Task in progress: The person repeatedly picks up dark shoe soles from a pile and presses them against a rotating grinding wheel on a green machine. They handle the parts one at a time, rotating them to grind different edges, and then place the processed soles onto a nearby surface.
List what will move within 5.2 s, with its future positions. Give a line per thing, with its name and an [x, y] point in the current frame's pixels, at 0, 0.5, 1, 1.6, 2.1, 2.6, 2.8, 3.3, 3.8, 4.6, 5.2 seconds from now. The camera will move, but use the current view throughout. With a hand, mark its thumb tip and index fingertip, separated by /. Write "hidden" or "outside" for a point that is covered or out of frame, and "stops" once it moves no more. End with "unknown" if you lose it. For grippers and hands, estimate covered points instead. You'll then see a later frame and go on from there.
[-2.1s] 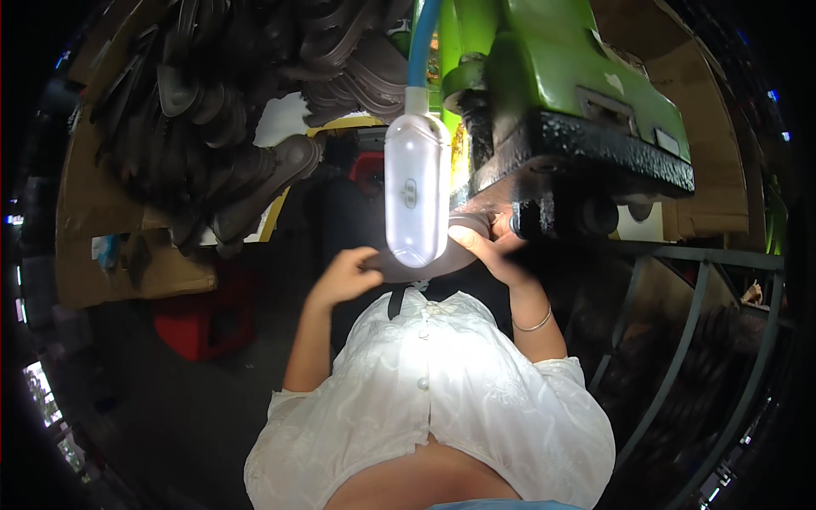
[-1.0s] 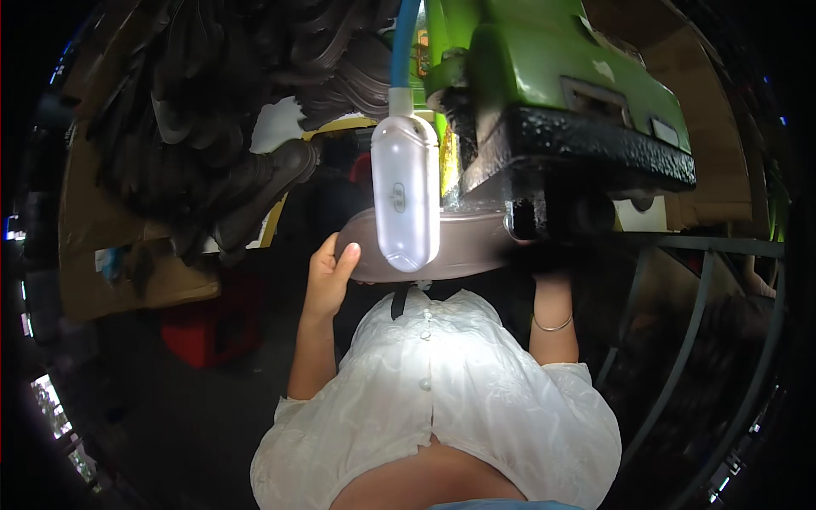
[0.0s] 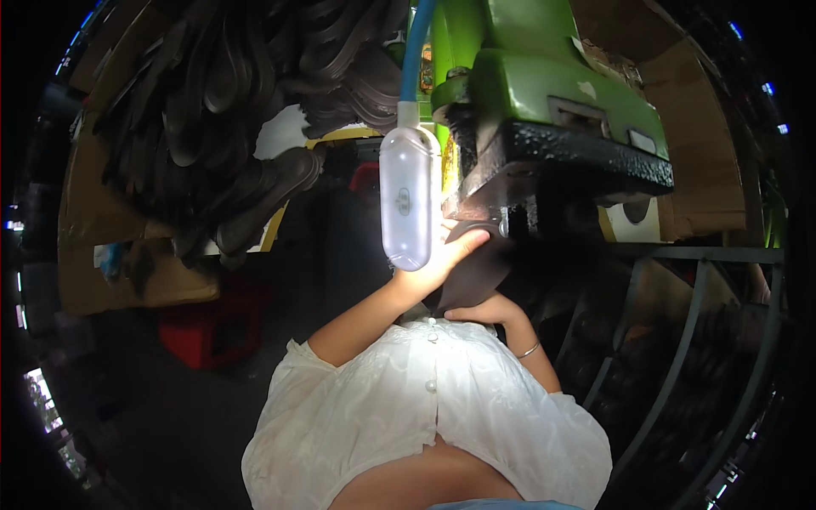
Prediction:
dark brown shoe sole: [474, 270] [479, 276] [463, 257] [650, 168] hidden hidden hidden hidden hidden hidden hidden
bunch of dark shoe soles: hidden hidden hidden hidden [284, 98] [267, 89] [268, 89] [169, 60] [183, 19] hidden hidden
bunch of dark shoe soles: hidden hidden hidden hidden [166, 110] [166, 110] [166, 110] [166, 110] [166, 110] [157, 30] [181, 39]
dark brown shoe sole: hidden hidden hidden hidden [177, 175] [178, 181] [179, 182] [175, 185] [179, 184] [172, 222] [183, 246]
left hand: [474, 243]/[458, 210] [365, 190]/[294, 185] [276, 84]/[209, 74] [286, 90]/[219, 79] [266, 148]/[204, 144] [244, 170]/[186, 177] [241, 170]/[186, 176] [238, 176]/[187, 180] [234, 176]/[187, 190] [219, 201]/[181, 225] [206, 246]/[188, 239]
right hand: [451, 316]/[448, 285] [527, 323]/[520, 308] [492, 304]/[489, 295] [641, 198]/[663, 197] [278, 149]/[331, 90] [253, 120]/[287, 83] [253, 121]/[270, 87] [140, 95]/[156, 81] [228, 91]/[265, 63] [148, 12]/outside [361, 211]/[357, 189]

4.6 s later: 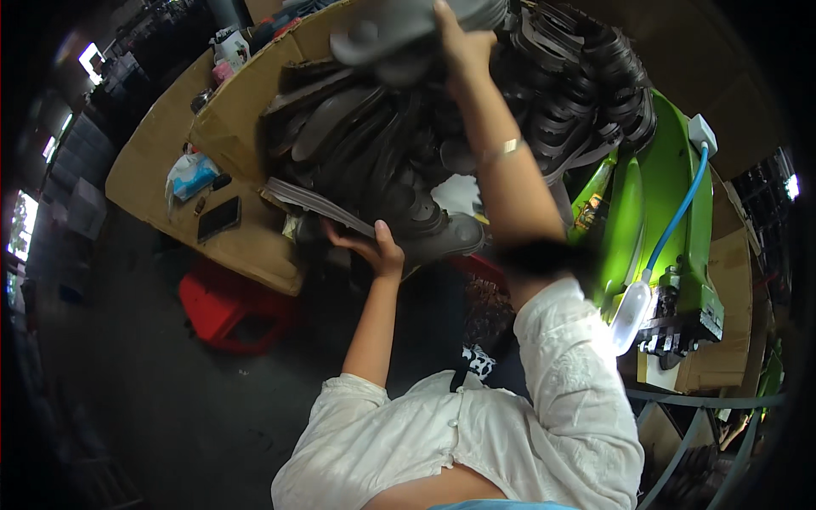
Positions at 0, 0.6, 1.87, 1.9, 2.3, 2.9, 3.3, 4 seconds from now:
bunch of dark shoe soles: [414, 28] [437, 59] stops
dark brown shoe sole: [325, 209] [315, 237] [571, 364] [574, 364] [583, 369] [546, 339] [560, 356] [578, 360]
left hand: [381, 222]/[324, 217] [341, 253]/[314, 233] [575, 355]/[567, 348] [582, 355]/[572, 349] [566, 348]/[564, 342] [476, 304]/[481, 297] [521, 374]/[526, 360] [531, 349]/[531, 344]
right hand: [436, 9]/[481, 29] [482, 294]/[486, 274] [520, 388]/[520, 370] [518, 388]/[518, 367] [586, 399]/[589, 383] [578, 357]/[592, 339] [565, 340]/[575, 326] [611, 371]/[614, 356]

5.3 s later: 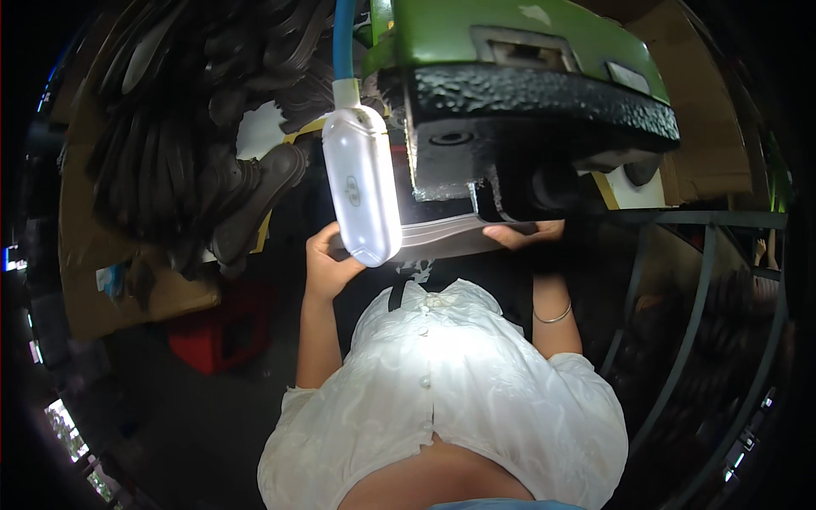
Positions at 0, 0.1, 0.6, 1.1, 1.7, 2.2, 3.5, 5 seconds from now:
dark brown shoe sole: [444, 237] [460, 236] hidden hidden hidden hidden hidden hidden
dark brown shoe sole: [259, 201] [259, 201] [259, 201] [361, 214] [464, 247] [487, 232] [475, 247] [500, 232]
left hand: [376, 255]/[369, 235] [393, 257]/[387, 242] [392, 210]/[375, 188] [379, 235]/[370, 216] [477, 214]/[470, 190] [420, 232]/[412, 206] [423, 229]/[417, 208] [445, 224]/[438, 198]
right hand: [490, 228]/[500, 207] [515, 205]/[535, 178] [523, 158]/[548, 147] [415, 237]/[417, 211] [447, 288]/[445, 263] [582, 211]/[579, 182] [536, 264]/[530, 248] [579, 203]/[577, 180]

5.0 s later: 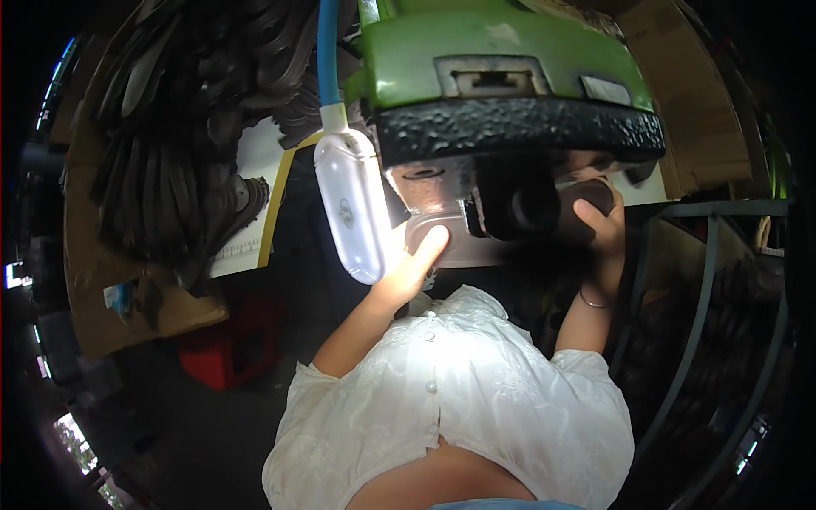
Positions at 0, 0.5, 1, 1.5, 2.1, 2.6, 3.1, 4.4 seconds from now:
dark brown shoe sole: [500, 238] [433, 231] hidden hidden hidden hidden hidden hidden
dark brown shoe sole: hidden hidden hidden [137, 197] [297, 246] [476, 228] [470, 255] [441, 256]
left hand: [444, 233]/[436, 208] [382, 262]/[379, 245] [354, 216]/[343, 201] [153, 202]/[136, 210] [308, 296]/[283, 266] [464, 254]/[458, 228] [452, 247]/[447, 220] [435, 294]/[434, 273]
right hand: [577, 205]/[574, 182] [471, 199]/[480, 180] [539, 125]/[562, 109] [506, 169]/[513, 150] [472, 193]/[469, 168] [476, 262]/[476, 252] [474, 301]/[470, 285] [434, 236]/[433, 198]

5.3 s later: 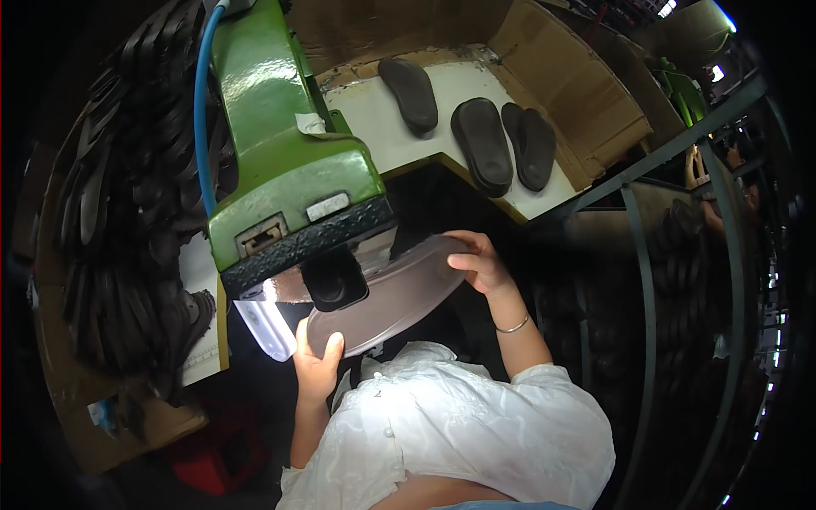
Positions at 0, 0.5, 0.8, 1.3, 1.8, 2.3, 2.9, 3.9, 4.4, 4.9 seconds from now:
dark brown shoe sole: [389, 298] [339, 331] [393, 318] hidden hidden hidden hidden hidden hidden hidden
dark brown shoe sole: hidden hidden hidden [182, 327] [206, 315] [387, 303] [419, 299] [379, 320] [407, 301] [339, 327]
left hand: [341, 336]/[326, 311] [309, 359]/[305, 344] [408, 360]/[402, 350] [205, 316]/[179, 300] [216, 334]/[189, 297] [372, 321]/[362, 304] [360, 308]/[359, 296] [386, 308]/[377, 293] [352, 316]/[343, 298] [294, 361]/[292, 342]
right hand: [454, 261]/[439, 239] [362, 309]/[350, 257] [371, 293]/[365, 267] [442, 143]/[442, 127] [416, 242]/[412, 240] [369, 346]/[362, 328] [480, 279]/[470, 256] [367, 290]/[357, 265] [479, 277]/[468, 261] [378, 286]/[373, 268]

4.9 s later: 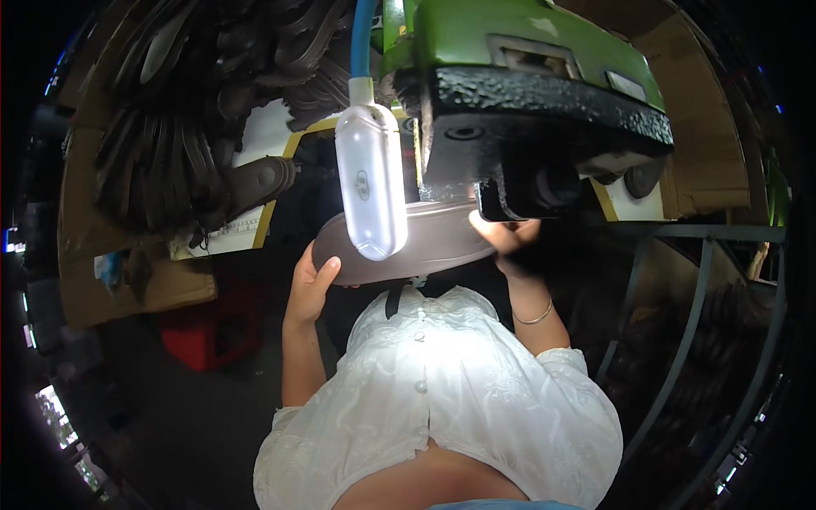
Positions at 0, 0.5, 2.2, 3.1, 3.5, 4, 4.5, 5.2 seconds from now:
dark brown shoe sole: [411, 242] [473, 258] hidden hidden hidden hidden hidden hidden
dark brown shoe sole: [250, 185] [250, 185] [468, 251] [422, 249] [454, 257] [476, 238] [399, 239] [614, 176]
left hand: [341, 262]/[345, 241] [456, 299]/[461, 270] [439, 233]/[443, 223] [387, 293]/[398, 271] [465, 222]/[464, 210] [417, 234]/[415, 213] [322, 235]/[328, 226] [427, 264]/[423, 242]
right hand: [477, 216]/[478, 194] [445, 227]/[451, 199] [502, 292]/[498, 278] [453, 217]/[456, 196] [466, 237]/[455, 200] [589, 193]/[570, 176] [479, 221]/[469, 183] [652, 199]/[661, 178]

